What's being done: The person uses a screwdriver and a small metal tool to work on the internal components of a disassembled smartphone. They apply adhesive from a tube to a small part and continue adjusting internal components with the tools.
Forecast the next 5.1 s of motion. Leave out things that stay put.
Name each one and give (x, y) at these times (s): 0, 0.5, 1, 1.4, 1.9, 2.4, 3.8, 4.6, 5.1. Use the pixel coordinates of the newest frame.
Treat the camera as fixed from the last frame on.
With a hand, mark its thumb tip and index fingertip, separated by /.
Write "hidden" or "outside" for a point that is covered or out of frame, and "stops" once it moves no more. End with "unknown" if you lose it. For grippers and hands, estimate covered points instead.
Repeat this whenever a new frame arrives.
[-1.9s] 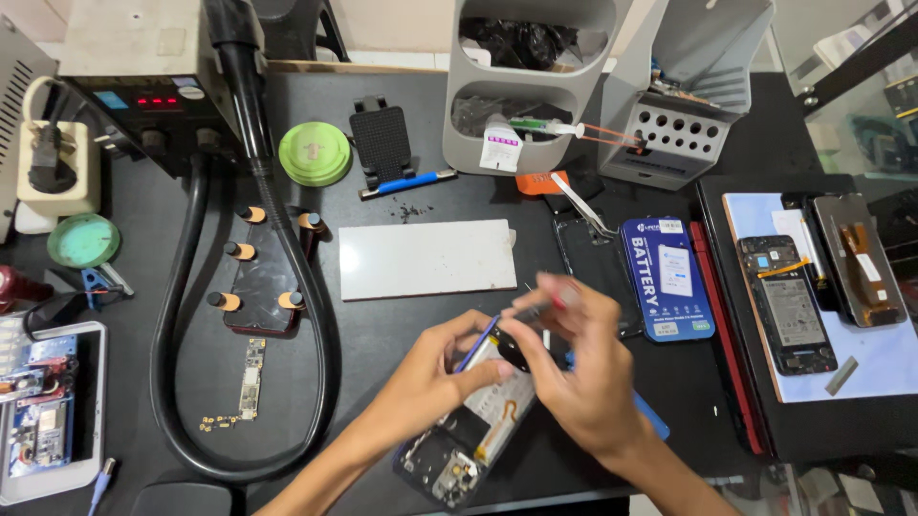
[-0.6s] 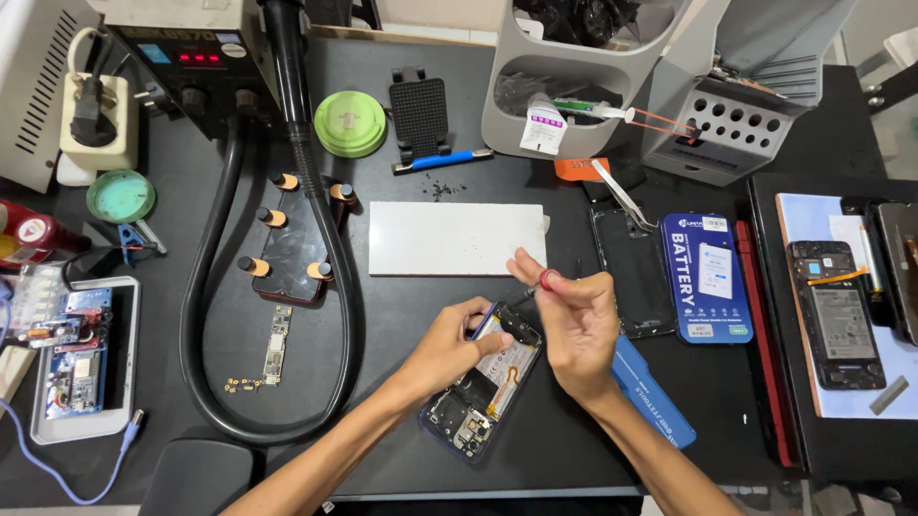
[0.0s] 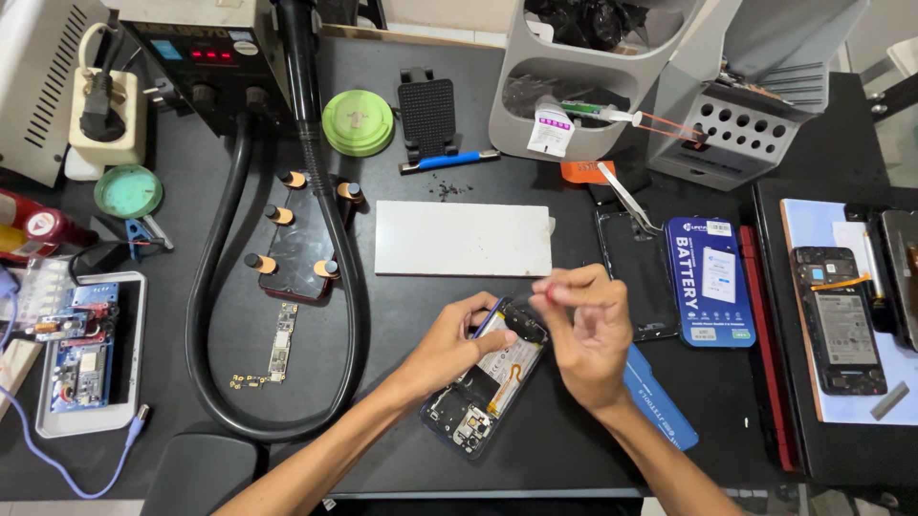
opened smartphone with blue frame: (485, 381) (487, 380) (500, 392) (510, 401) (508, 398) (509, 396) (476, 350) (496, 338) (496, 338)
precision screwdriver with red cap: (539, 298) (544, 297) (606, 335) (636, 356) (622, 346) (624, 347) (733, 286) (667, 286) (716, 279)
left hand: (513, 337)/(514, 325) (519, 339)/(520, 318) (540, 356)/(539, 326) (549, 367)/(550, 338) (546, 365)/(545, 337) (546, 363)/(541, 336) (510, 330)/(506, 290) (545, 311)/(537, 294) (633, 295)/(625, 292)
right hand: (534, 299)/(563, 287) (540, 312)/(582, 293) (649, 343)/(711, 344) (680, 363)/(764, 378) (670, 355)/(740, 358) (672, 354)/(747, 363) (784, 292)/(823, 275) (710, 282)/(741, 267) (756, 280)/(790, 276)

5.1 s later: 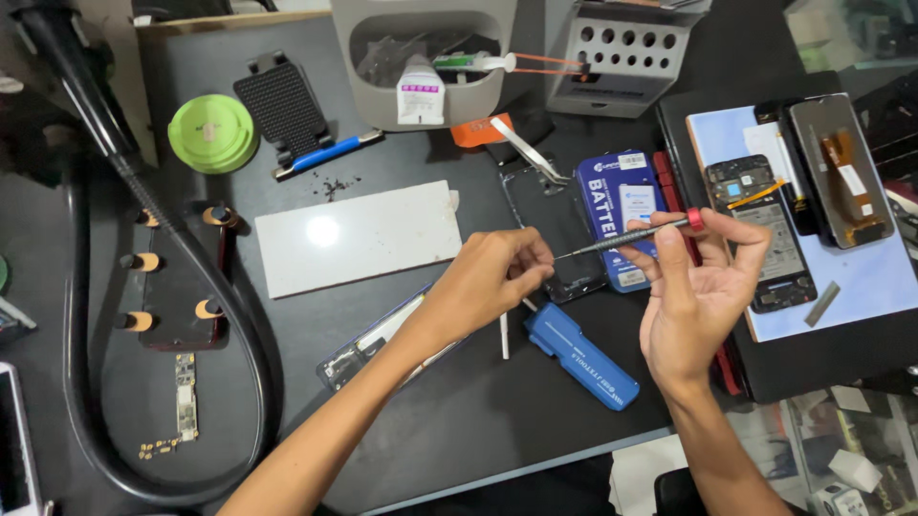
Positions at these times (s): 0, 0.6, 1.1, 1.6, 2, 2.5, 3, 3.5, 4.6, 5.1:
opened smartphone with blue frame: (390, 344) (390, 344) (390, 344) (387, 358) (388, 354) (392, 359) (385, 353) (364, 371) (390, 357) (394, 348)
precision screwdriver with red cap: (628, 236) (626, 233) (542, 309) (485, 339) (482, 338) (468, 337) (475, 353) (467, 346) (498, 329) (494, 332)
left hand: (548, 270)/(542, 266) (481, 206)/(481, 188) (435, 312)/(414, 285) (431, 378)/(412, 321) (431, 375)/(413, 320) (428, 376)/(416, 320) (428, 376)/(418, 320) (445, 373)/(439, 336) (470, 359)/(466, 328) (457, 368)/(457, 334)
right hand: (667, 232)/(702, 221) (660, 229)/(695, 213) (563, 311)/(596, 297) (501, 344)/(515, 334) (493, 345)/(507, 335) (482, 350)/(484, 346) (478, 352)/(496, 346) (475, 361)/(493, 340) (524, 329)/(537, 315) (514, 331)/(528, 315)

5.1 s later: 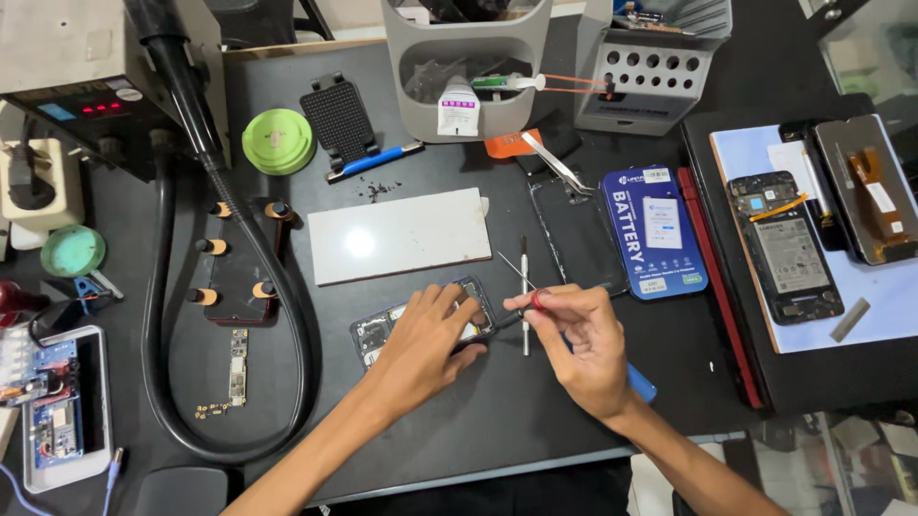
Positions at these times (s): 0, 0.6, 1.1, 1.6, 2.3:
opened smartphone with blue frame: (422, 324) (416, 325) (430, 326) (430, 326) (394, 335)
precision screwdriver with red cap: (514, 315) (534, 309) (661, 251) (620, 263) (408, 353)
left hand: (479, 351)/(480, 318) (490, 336)/(488, 323) (561, 228)/(559, 218) (426, 268)/(436, 256) (376, 389)/(344, 303)
right hand: (533, 317)/(545, 300) (553, 316)/(576, 299) (694, 255)/(735, 256) (646, 260)/(684, 253) (427, 356)/(428, 340)

